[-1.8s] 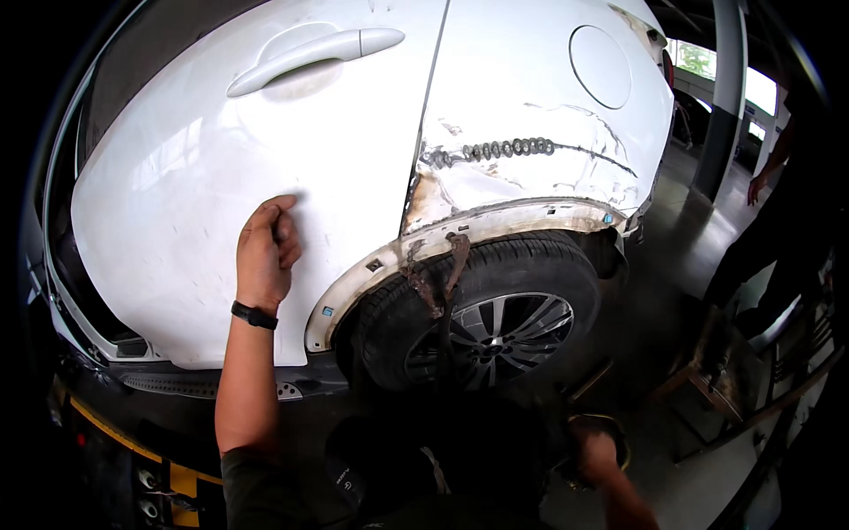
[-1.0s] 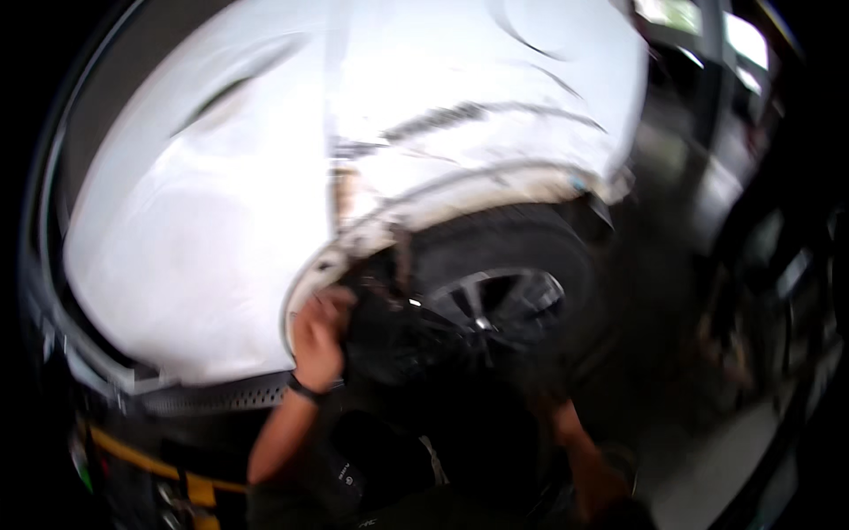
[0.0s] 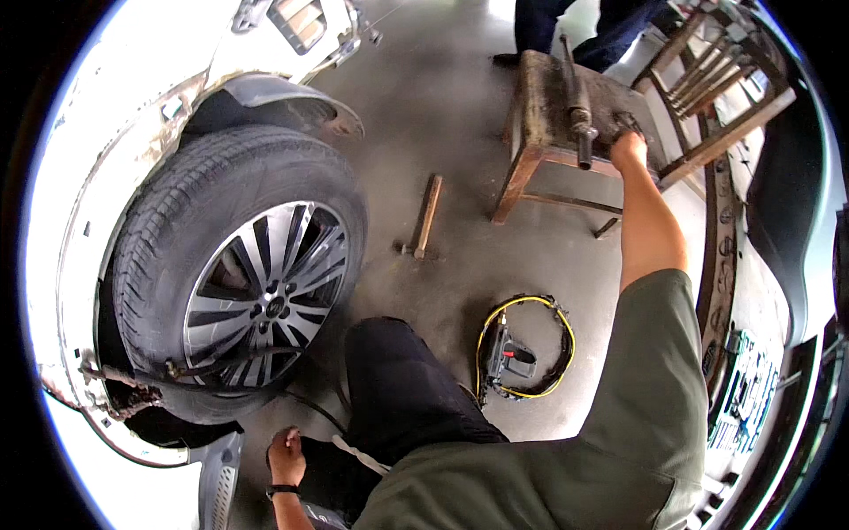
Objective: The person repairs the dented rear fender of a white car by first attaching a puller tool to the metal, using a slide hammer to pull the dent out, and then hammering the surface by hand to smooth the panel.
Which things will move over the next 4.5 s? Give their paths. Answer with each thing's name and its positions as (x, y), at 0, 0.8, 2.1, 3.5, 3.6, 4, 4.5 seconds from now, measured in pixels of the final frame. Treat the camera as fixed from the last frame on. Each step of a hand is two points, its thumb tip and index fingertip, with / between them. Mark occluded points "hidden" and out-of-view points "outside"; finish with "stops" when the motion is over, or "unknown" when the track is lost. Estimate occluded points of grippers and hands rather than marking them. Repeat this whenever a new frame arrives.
long green-handled screwdriver: hidden hidden (490, 476) (490, 476) (482, 469) (516, 481) outside
left hand: (294, 435)/(297, 432) (295, 453)/(292, 445) (695, 463)/(697, 445) (569, 523)/(559, 525) (566, 525)/(557, 527) (559, 517)/(556, 514) outside
right hand: (620, 146)/(623, 142) (343, 305)/(335, 311) (237, 405)/(246, 403) (494, 446)/(501, 438) (487, 441)/(496, 435) (530, 449)/(538, 449) outside

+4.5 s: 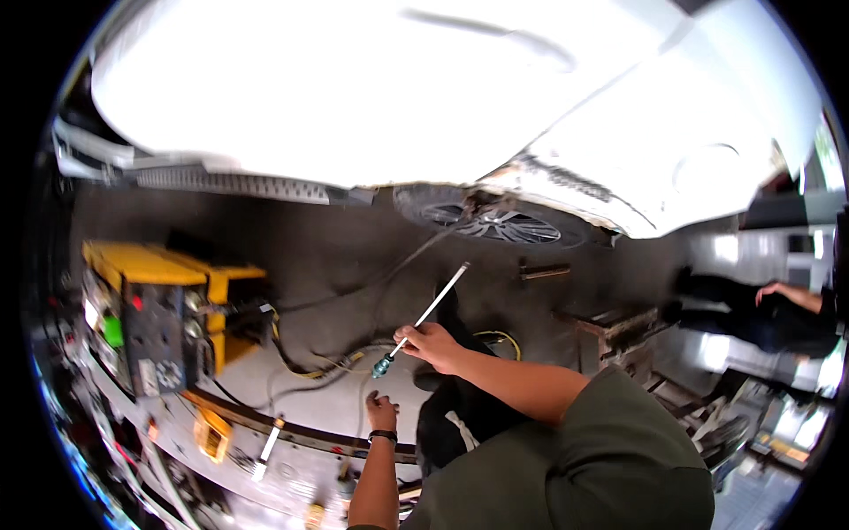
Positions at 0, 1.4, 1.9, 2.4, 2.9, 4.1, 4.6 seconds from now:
long green-handled screwdriver: (419, 322) (400, 168) (409, 159) (417, 155) (416, 156) (419, 156) (444, 156)
left hand: (386, 398)/(379, 390) (303, 188)/(310, 181) (310, 165)/(321, 166) (315, 157)/(323, 165) (314, 161)/(324, 164) (324, 171)/(347, 149) (362, 168)/(378, 164)
right hand: (404, 328)/(396, 335) (382, 164)/(373, 175) (401, 157)/(389, 168) (412, 159)/(399, 168) (412, 158)/(399, 167) (416, 160)/(399, 163) (417, 163)/(401, 163)

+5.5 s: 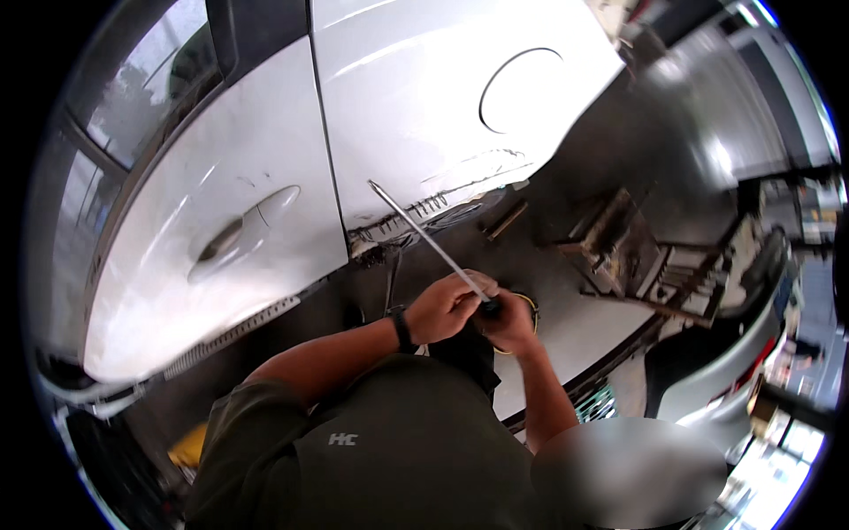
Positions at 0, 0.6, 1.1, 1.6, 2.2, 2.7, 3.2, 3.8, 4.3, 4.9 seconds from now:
long green-handled screwdriver: (439, 250) (541, 181) (524, 180) (515, 180) (494, 180) (476, 187) (470, 192) (454, 199) (454, 199) (463, 189)
left hand: (474, 297)/(489, 294) (385, 253)/(398, 246) (392, 237)/(407, 232) (390, 241)/(403, 236) (377, 247)/(385, 241) (379, 243)/(384, 240) (377, 244)/(382, 241) (362, 249)/(370, 245) (358, 247)/(365, 247) (349, 251)/(358, 251)
right hand: (472, 315)/(473, 294) (598, 184)/(601, 177) (589, 172)/(587, 164) (578, 178)/(572, 164) (563, 171)/(560, 150) (565, 160)/(566, 140) (568, 166)/(568, 149) (563, 161)/(558, 151) (561, 163)/(554, 155) (562, 180)/(553, 177)

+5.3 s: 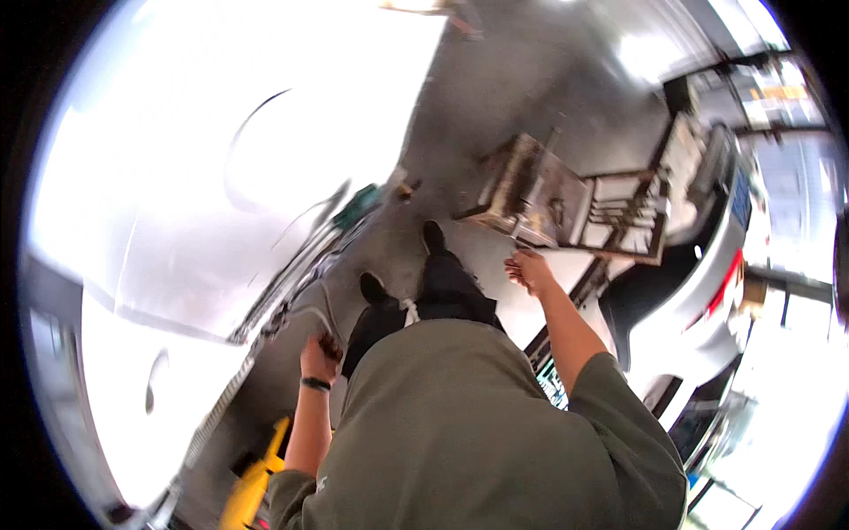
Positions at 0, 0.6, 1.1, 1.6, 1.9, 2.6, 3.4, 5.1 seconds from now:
metal slide hammer: (533, 185) (539, 181) (545, 192) (544, 177) (397, 358) (351, 398) (364, 443) (350, 433)
left hand: (316, 332)/(323, 336) (373, 332)/(375, 336) (415, 308)/(412, 309) (429, 335)/(407, 322) (433, 423)/(418, 419) (468, 450)/(458, 447) (481, 479)/(473, 478) (469, 480)/(463, 477)
right hand: (513, 251)/(510, 253) (529, 192)/(541, 198) (537, 190)/(533, 194) (504, 205)/(499, 214) (382, 402)/(402, 402) (372, 438)/(384, 438) (378, 470)/(383, 461) (377, 465)/(375, 461)

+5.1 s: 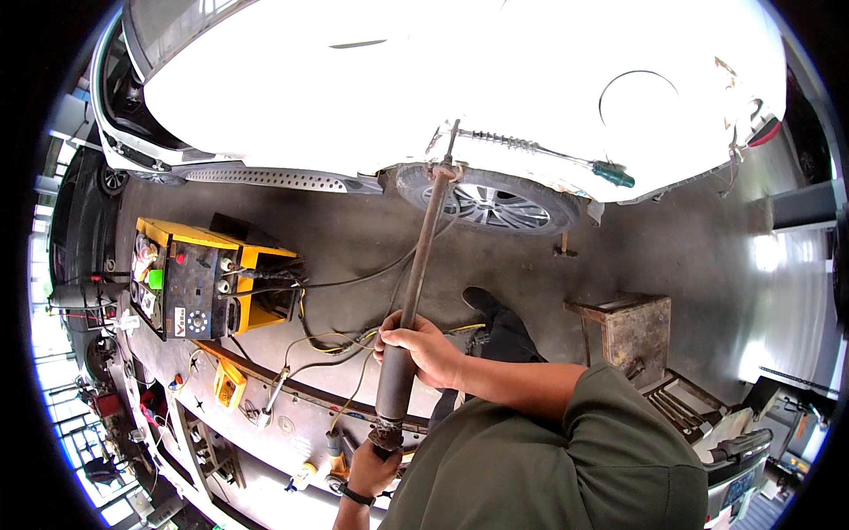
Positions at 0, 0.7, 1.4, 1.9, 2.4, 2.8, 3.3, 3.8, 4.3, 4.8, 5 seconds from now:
long green-handled screwdriver: (550, 152) (550, 152) (550, 152) (556, 153) (560, 156) (567, 159) (563, 160) (570, 158) stops
metal slide hammer: (415, 282) (439, 278) (444, 282) (439, 283) (436, 286) (440, 289) (442, 288) (449, 292) (456, 329) (447, 347) (453, 323)
left hand: (398, 452)/(395, 444) (430, 452)/(420, 444) (433, 455)/(426, 448) (433, 445)/(425, 444) (433, 448)/(425, 447) (433, 449)/(425, 447) (434, 456)/(425, 453) (442, 462)/(431, 456) (447, 485)/(434, 478) (439, 487)/(427, 482) (433, 488)/(422, 481)
right hand: (385, 335)/(385, 332) (408, 356)/(404, 354) (423, 349)/(417, 348) (603, 167)/(587, 178) (601, 166)/(589, 175) (617, 169)/(603, 176) (617, 172)/(601, 181) (452, 316)/(441, 320) (461, 222)/(453, 221) (445, 294)/(429, 302) (435, 352)/(418, 346)

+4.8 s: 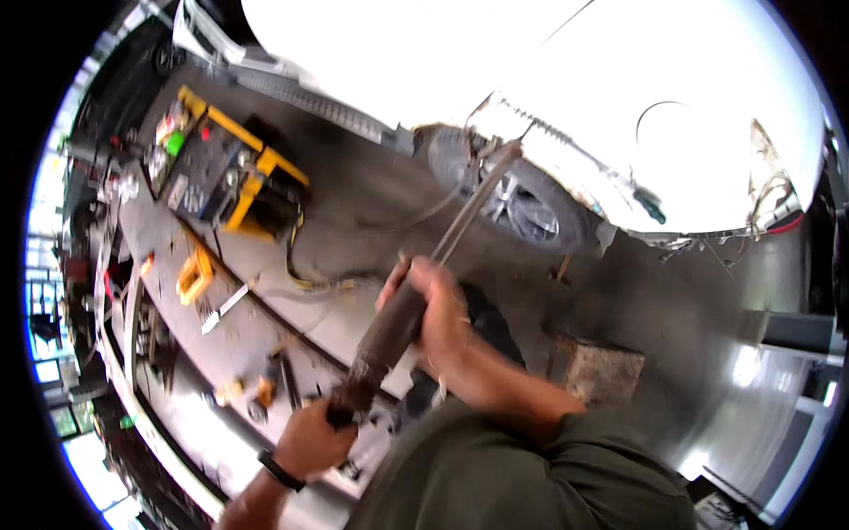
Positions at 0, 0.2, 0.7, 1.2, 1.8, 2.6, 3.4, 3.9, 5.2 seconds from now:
metal slide hammer: (427, 276) (441, 260) (446, 249) (440, 250) (429, 250) (423, 250) (425, 250) (424, 250) (443, 264)
left hand: (356, 427)/(347, 418) (350, 426)/(342, 416) (365, 419)/(361, 410) (367, 417)/(358, 409) (349, 415)/(339, 405) (343, 415)/(341, 400) (346, 424)/(340, 414) (343, 428)/(340, 412) (364, 425)/(357, 412)
right hand: (446, 224)/(428, 228) (413, 273)/(399, 264) (404, 282)/(396, 279) (401, 281)/(393, 280) (513, 156)/(495, 167) (668, 220)/(659, 223) (662, 223)/(658, 219) (660, 219)/(654, 217) (506, 138)/(493, 147)

